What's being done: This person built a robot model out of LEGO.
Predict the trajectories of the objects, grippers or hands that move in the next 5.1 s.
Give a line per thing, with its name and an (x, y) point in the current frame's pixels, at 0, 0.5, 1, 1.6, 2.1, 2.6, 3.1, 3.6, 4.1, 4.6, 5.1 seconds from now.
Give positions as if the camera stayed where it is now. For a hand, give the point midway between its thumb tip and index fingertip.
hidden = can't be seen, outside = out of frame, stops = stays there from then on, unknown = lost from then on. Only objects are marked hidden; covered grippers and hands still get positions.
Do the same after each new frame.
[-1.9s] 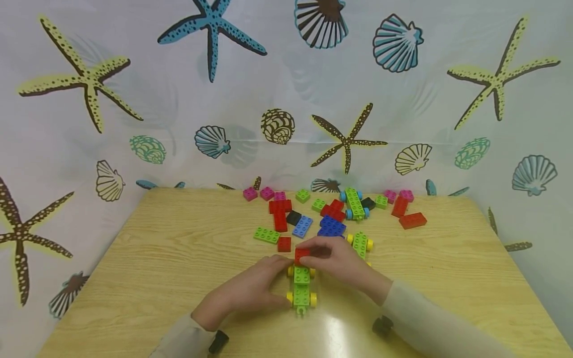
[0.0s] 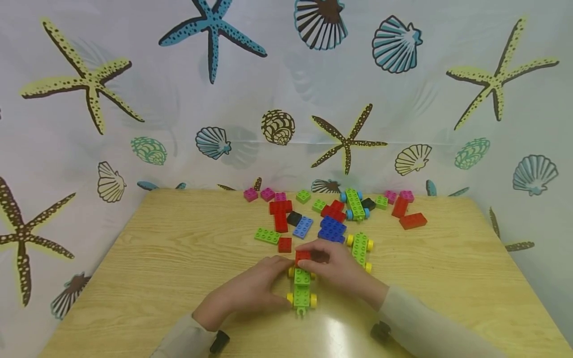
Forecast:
red square brick: (303, 258) (303, 257) (304, 257) (303, 257) (303, 259) (303, 259) (302, 259) (300, 258) (297, 256) (293, 256) (286, 254)
green yellow-wheeled car base with stacked bricks: (302, 290) (302, 290) (302, 290) (302, 290) (302, 290) (302, 290) (302, 288) (300, 288) (296, 286) (292, 286) (286, 284)
left hand: (280, 271) (280, 271) (280, 271) (280, 272) (280, 272) (280, 273) (279, 272) (277, 272) (274, 271) (271, 270) (265, 270)
right hand: (282, 248) (281, 247) (282, 248) (285, 249) (299, 248) (328, 233) (337, 234) (337, 242) (336, 244) (334, 245) (332, 251)

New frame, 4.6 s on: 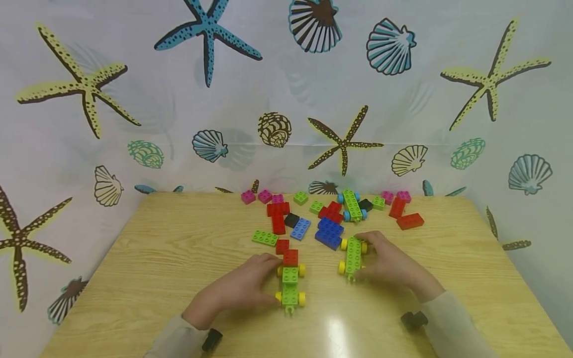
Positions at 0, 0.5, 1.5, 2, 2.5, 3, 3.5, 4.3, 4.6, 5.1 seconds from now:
red square brick: (291, 258) (283, 256) (269, 252) (267, 249) stops
green yellow-wheeled car base with stacked bricks: (290, 287) (283, 286) (269, 280) (265, 276) stops
green car base with yellow wheels: (354, 258) (352, 264) (345, 272) (343, 272) (343, 274) (344, 274) (344, 274) (340, 274) stops
left hand: (269, 272) (263, 272) (250, 267) (247, 263) (241, 255) (281, 246) (315, 262) stops
right hand: (332, 246) (330, 252) (324, 261) (323, 261) (323, 260) (328, 258) (324, 259) stops

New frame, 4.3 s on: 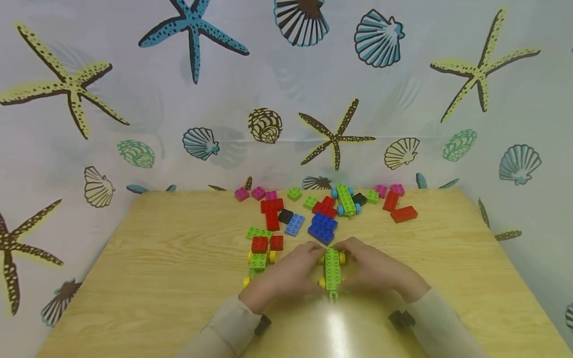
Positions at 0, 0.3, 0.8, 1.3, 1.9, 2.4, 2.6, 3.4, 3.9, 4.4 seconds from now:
right hand: (314, 257) (315, 257) (315, 255) (347, 210) (355, 186) (356, 187) (355, 188) (356, 189) (355, 184) (349, 190)

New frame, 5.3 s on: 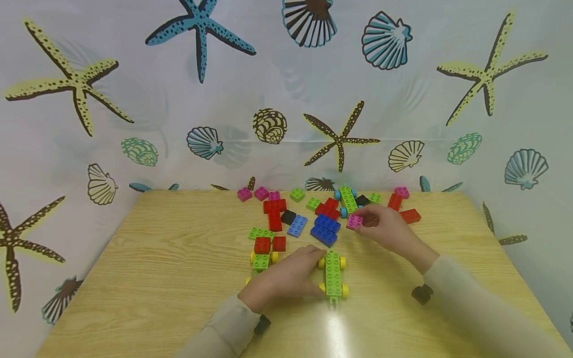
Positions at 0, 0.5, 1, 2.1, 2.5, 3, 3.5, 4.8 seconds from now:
pink square brick: (355, 222) (345, 242) (338, 255) (333, 261) stops
right hand: (332, 218) (324, 236) (317, 246) (311, 249) stops

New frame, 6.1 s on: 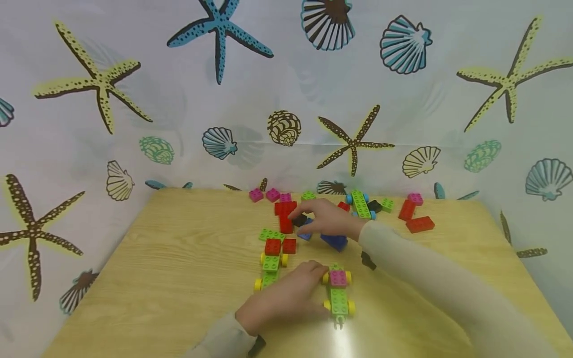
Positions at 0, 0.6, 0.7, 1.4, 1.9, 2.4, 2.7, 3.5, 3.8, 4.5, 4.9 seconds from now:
green flat rectangular plate: (272, 236) (272, 236) (272, 236) (270, 233) (274, 222) (295, 218) (307, 217) (337, 231) (341, 239) (341, 253) (342, 255)
left hand: (313, 278) (312, 278) (312, 278) (312, 278) (313, 278) (314, 277) (314, 277) (314, 270) (313, 265) stops
right hand: (277, 220) (258, 226) (257, 227) (257, 227) (261, 218) (278, 214) (290, 214) (317, 225) (321, 233) (320, 246) (320, 249)

